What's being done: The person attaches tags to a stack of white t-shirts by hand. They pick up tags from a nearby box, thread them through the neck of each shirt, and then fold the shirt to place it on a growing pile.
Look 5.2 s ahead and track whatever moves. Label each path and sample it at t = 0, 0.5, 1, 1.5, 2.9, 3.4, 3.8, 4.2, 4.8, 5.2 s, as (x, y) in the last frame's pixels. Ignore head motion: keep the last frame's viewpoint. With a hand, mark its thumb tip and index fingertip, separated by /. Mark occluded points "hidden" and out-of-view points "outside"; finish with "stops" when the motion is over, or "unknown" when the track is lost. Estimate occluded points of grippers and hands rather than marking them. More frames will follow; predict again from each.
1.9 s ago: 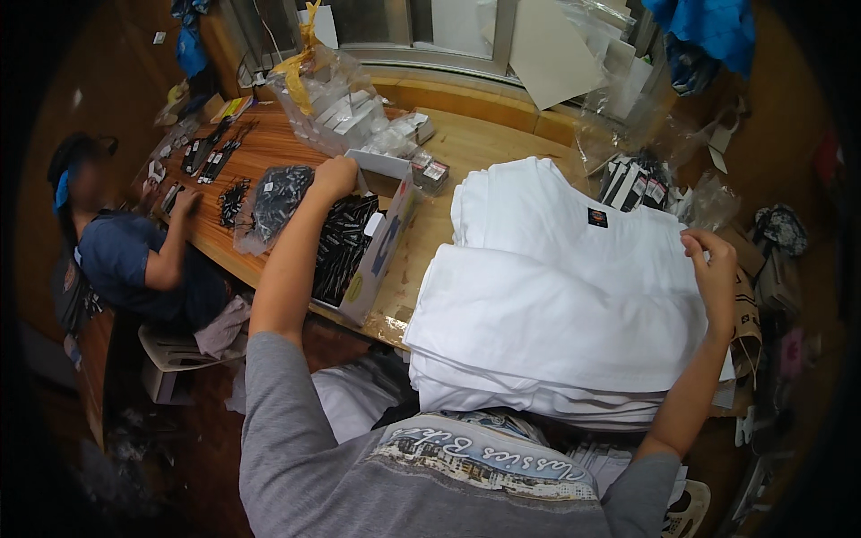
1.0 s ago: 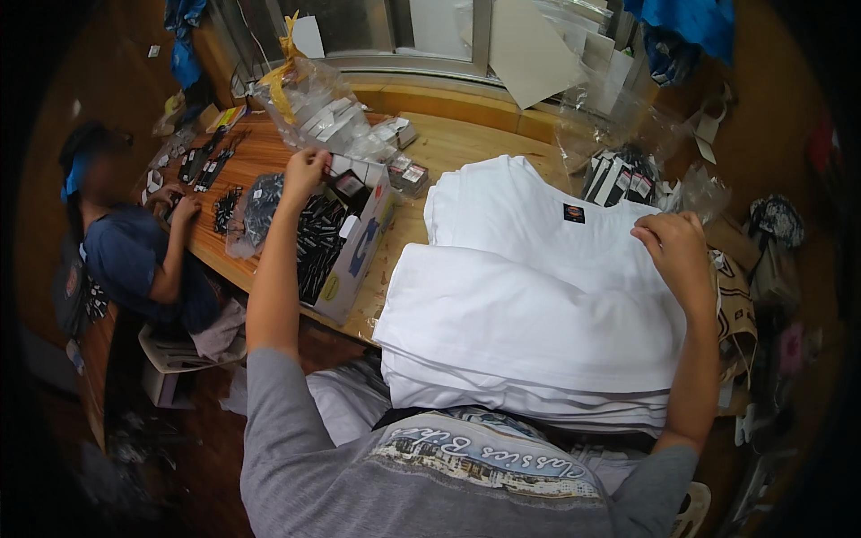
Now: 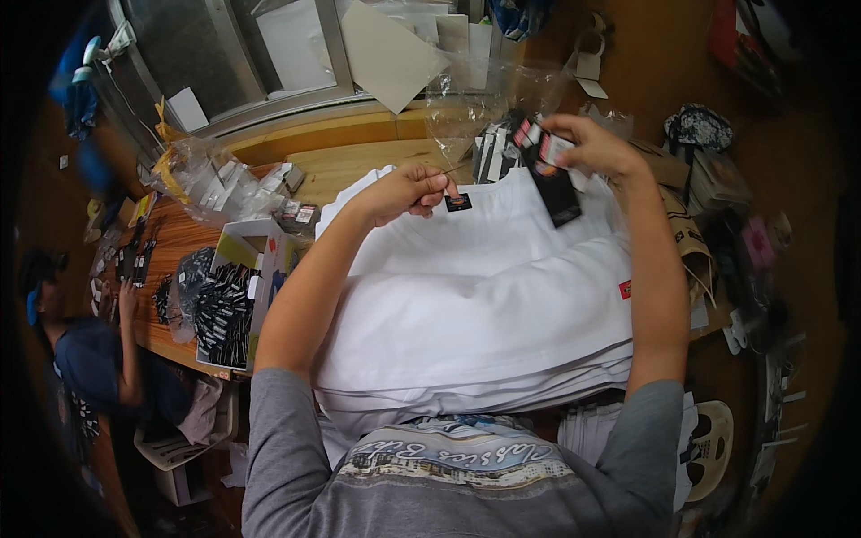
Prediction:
black hang tag with string and white label strip: (553, 179) (563, 220) (563, 223) (563, 222) (560, 225) (559, 229) (560, 230) (558, 229) (540, 233) (534, 237)
left hand: (449, 179)/(452, 198) (462, 187)/(453, 196) (450, 202)/(447, 199) (443, 198)/(439, 195) (446, 202)/(443, 198) (449, 199)/(447, 195) (431, 202)/(431, 195) (445, 198)/(435, 196) (424, 174)/(419, 182) (447, 183)/(449, 184)
right hand: (555, 166)/(535, 136) (463, 200)/(457, 182) (491, 179)/(486, 178) (475, 173)/(475, 172) (467, 195)/(469, 190) (458, 208)/(458, 213) (459, 198)/(466, 207) (459, 197)/(467, 207) (476, 200)/(474, 197) (488, 220)/(484, 209)

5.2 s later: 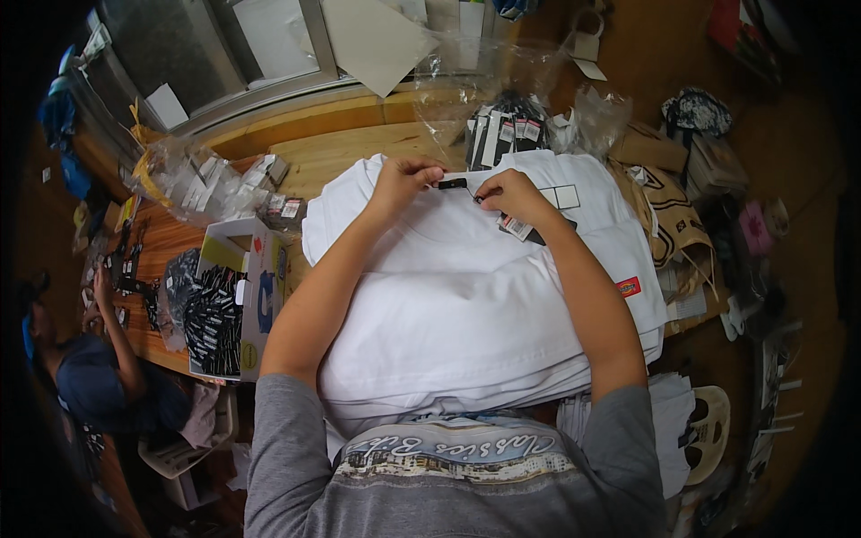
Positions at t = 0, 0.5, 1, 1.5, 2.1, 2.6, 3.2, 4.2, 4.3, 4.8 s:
black hang tag with string and white label strip: (533, 226) (521, 232) (517, 232) (503, 236) (509, 231) (509, 231) hidden hidden hidden hidden
white t-shirt: (455, 241) (455, 241) (455, 241) (455, 241) (464, 241) (451, 236) (489, 301) hidden hidden hidden
batch of folded white t-shirts: (467, 336) (467, 336) (467, 336) (467, 336) (467, 336) (467, 336) (480, 333) (537, 297) (538, 297) (515, 309)
left hand: (441, 172)/(443, 172) (455, 194)/(458, 176) (458, 200)/(462, 179) (469, 138)/(459, 132) (395, 144)/(392, 129) (309, 211)/(304, 197) (294, 349)/(306, 324) (516, 273)/(510, 257) (519, 274)/(511, 257) (525, 323)/(532, 301)
right hand: (484, 208)/(480, 197) (476, 210)/(470, 197) (474, 211)/(471, 200) (461, 208)/(458, 200) (531, 152)/(528, 149) (588, 157)/(594, 144) (649, 294)/(639, 277) (656, 223)/(595, 220) (656, 241)/(603, 226) (620, 349)/(617, 302)

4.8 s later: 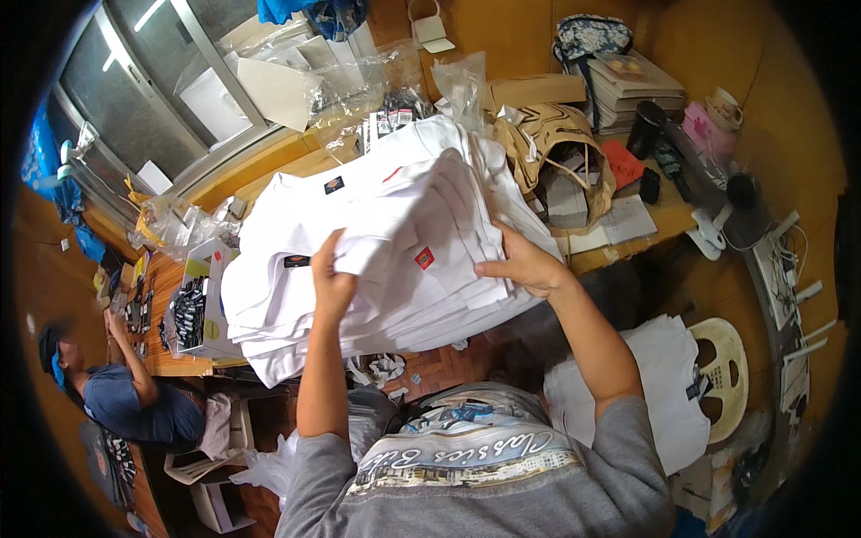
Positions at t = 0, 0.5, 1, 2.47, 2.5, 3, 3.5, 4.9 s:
batch of folded white t-shirts: (397, 262) (361, 263) (566, 455) (633, 415) (631, 415) (500, 355) stops
left hand: (354, 254)/(351, 234) (368, 353)/(336, 346) (366, 385)/(366, 373) (389, 484)/(381, 492) (382, 496)/(379, 504) (400, 530)/(414, 525) (324, 474)/(330, 467) (190, 265)/(192, 265)
right hand: (478, 270)/(472, 227) (467, 280)/(460, 232) (705, 537)/(728, 528) (644, 472)/(660, 457) (651, 462)/(667, 445) (527, 328)/(517, 312) (252, 291)/(246, 290) (216, 272)/(214, 268)

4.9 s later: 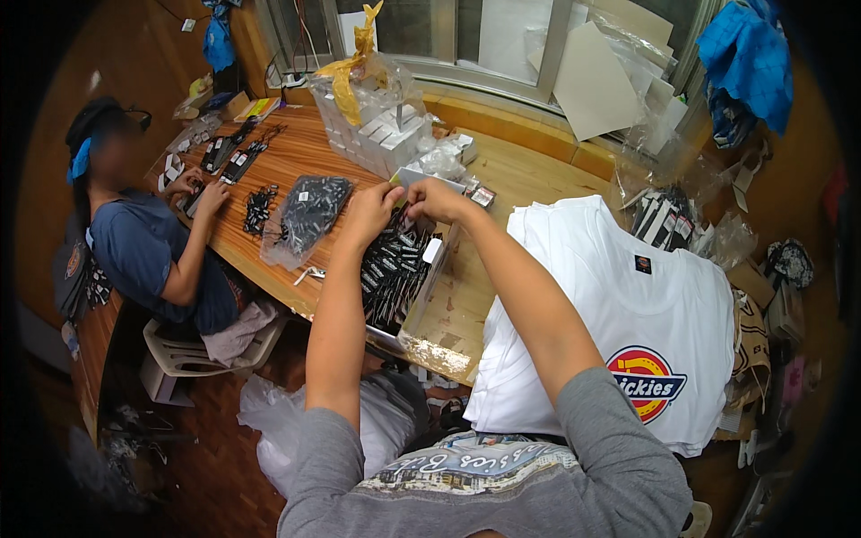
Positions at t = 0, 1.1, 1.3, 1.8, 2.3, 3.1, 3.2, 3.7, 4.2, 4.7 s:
bunch of black hang tags: (400, 222) (626, 204) (683, 317) (655, 349) (667, 345) (651, 343) (649, 343) (625, 362) stops
black hang tag with string and white label strip: hidden hidden hidden hidden hidden hidden hidden (681, 351) (717, 359) (674, 368)
left hand: (397, 189)/(393, 187) (532, 198)/(533, 201) (601, 259)/(593, 267) (607, 297)/(596, 295) (643, 283)/(650, 249) (622, 300)/(625, 295) (623, 304)/(627, 299) (633, 305)/(661, 273) (638, 284)/(632, 288) (661, 255)/(655, 246)
right hand: (412, 216)/(413, 209) (637, 214)/(618, 167) (691, 323)/(679, 282) (658, 289)/(657, 279) (672, 261)/(666, 261) (654, 340)/(672, 312) (658, 345)/(667, 316) (686, 335)/(679, 319) (717, 345)/(709, 330) (668, 265)/(667, 258)

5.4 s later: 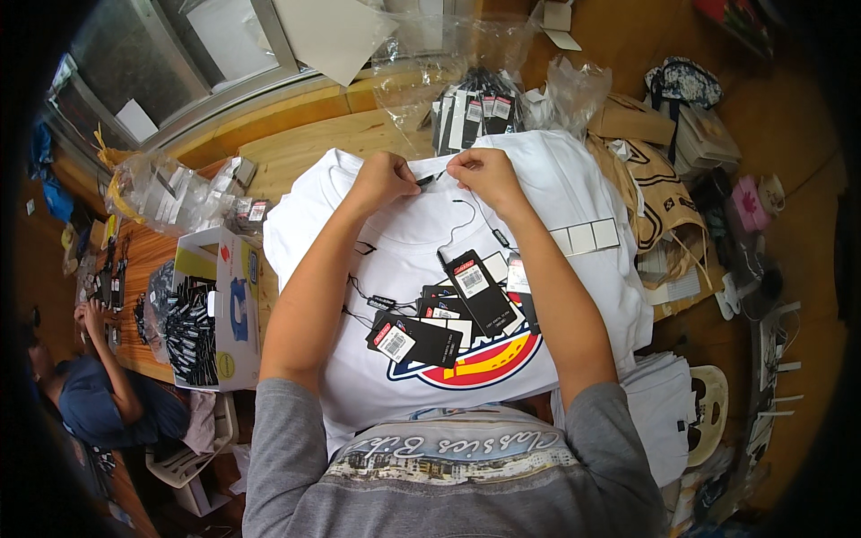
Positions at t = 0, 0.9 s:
right hand: (452, 169)/(452, 169) (428, 191)/(430, 196)

